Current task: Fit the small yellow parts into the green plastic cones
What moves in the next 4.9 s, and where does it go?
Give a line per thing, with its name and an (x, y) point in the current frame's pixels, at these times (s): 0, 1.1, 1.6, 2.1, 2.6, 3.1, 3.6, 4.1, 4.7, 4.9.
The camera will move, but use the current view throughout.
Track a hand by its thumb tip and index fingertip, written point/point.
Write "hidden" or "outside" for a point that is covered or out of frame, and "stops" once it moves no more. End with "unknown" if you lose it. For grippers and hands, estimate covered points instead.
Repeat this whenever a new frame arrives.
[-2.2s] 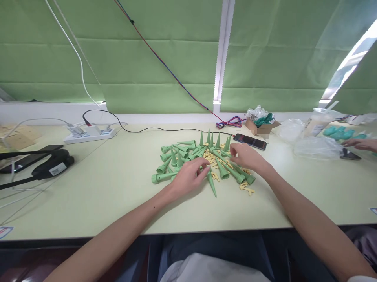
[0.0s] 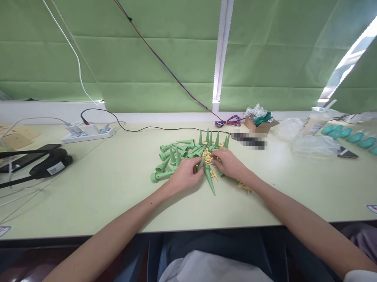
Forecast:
small yellow plastic part: (214, 175) (214, 175) (214, 175) (211, 171) (211, 168) (211, 169) (212, 169) (211, 168) (210, 155) (207, 155)
left hand: (204, 167)/(203, 172) (204, 163)/(203, 168) (205, 163)/(204, 168) (207, 163)/(205, 170) (208, 163)/(204, 169) (199, 152)/(200, 165) (197, 151)/(200, 164) (196, 150)/(201, 161) (198, 150)/(203, 161) (200, 151)/(204, 164)
right hand: (214, 160)/(212, 162) (213, 175)/(211, 171) (214, 175)/(216, 176) (212, 173)/(215, 174) (212, 169)/(215, 170) (213, 172)/(213, 169) (213, 171)/(215, 171) (212, 167)/(215, 168) (209, 154)/(214, 156) (207, 155)/(212, 156)

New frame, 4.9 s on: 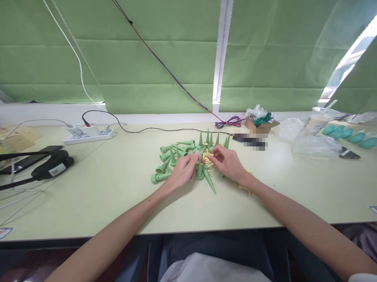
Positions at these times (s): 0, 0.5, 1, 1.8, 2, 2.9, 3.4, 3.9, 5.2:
left hand: (200, 152)/(205, 165) (201, 154)/(206, 168) (200, 152)/(205, 163) (202, 156)/(203, 160) (202, 156)/(203, 160) (206, 161)/(204, 163) (206, 162)/(203, 170) (201, 152)/(198, 162) (202, 153)/(200, 162)
right hand: (208, 156)/(213, 157) (207, 156)/(212, 158) (207, 157)/(208, 156) (206, 158)/(206, 162) (205, 158)/(206, 162) (212, 151)/(211, 156) (212, 151)/(211, 156) (208, 157)/(208, 162) (206, 163)/(208, 169)

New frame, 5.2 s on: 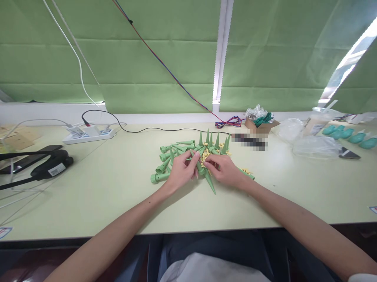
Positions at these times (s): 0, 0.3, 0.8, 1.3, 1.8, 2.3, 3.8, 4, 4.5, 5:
green plastic cone: (200, 165) (201, 165) (200, 163) (200, 160) (203, 158) stops
small yellow plastic part: (204, 162) (205, 159) (207, 158) (208, 156) stops
left hand: (201, 153)/(200, 162) (204, 156)/(202, 163) (206, 165)/(206, 162) (195, 155)/(205, 159) (201, 154)/(198, 171) (206, 158)/(201, 167) (206, 163)/(203, 162) stops
right hand: (205, 163)/(208, 170) (206, 162)/(209, 168) (208, 159)/(211, 166) (209, 157)/(210, 163) stops

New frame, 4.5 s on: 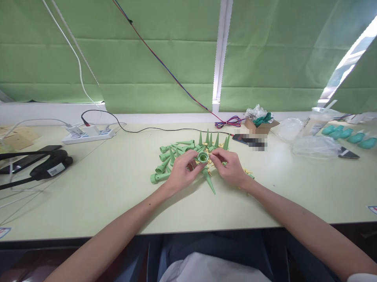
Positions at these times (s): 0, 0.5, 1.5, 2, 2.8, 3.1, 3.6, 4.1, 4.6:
left hand: (205, 163)/(204, 161) (206, 163)/(204, 162) (205, 163)/(204, 161) (205, 163)/(203, 162) (206, 163)/(204, 163) (206, 164)/(203, 162) (200, 162)/(205, 160) (201, 160)/(201, 155) (203, 153)/(198, 169)

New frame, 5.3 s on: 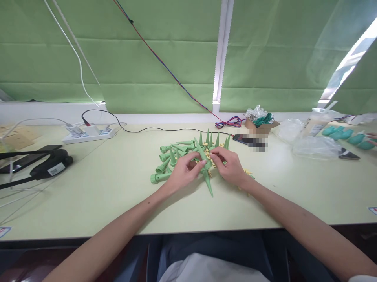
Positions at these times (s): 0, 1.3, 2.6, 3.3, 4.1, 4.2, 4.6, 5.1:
left hand: (207, 161)/(204, 165) (203, 160)/(202, 161) (202, 153)/(205, 170) (204, 156)/(203, 169) (209, 165)/(201, 164) (209, 165)/(201, 162) (207, 165)/(201, 160) (206, 163)/(201, 166)
right hand: (211, 154)/(211, 159) (210, 153)/(212, 161) (211, 154)/(213, 161) (212, 154)/(214, 161) (213, 153)/(219, 163) stops

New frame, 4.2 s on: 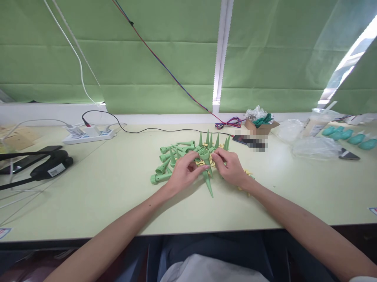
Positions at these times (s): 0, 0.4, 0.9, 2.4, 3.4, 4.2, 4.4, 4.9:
left hand: (209, 166)/(201, 162) (207, 165)/(201, 161) (206, 163)/(202, 167) (205, 157)/(206, 166) (207, 164)/(203, 163) (202, 152)/(201, 170) (203, 153)/(204, 174) (203, 156)/(205, 171)

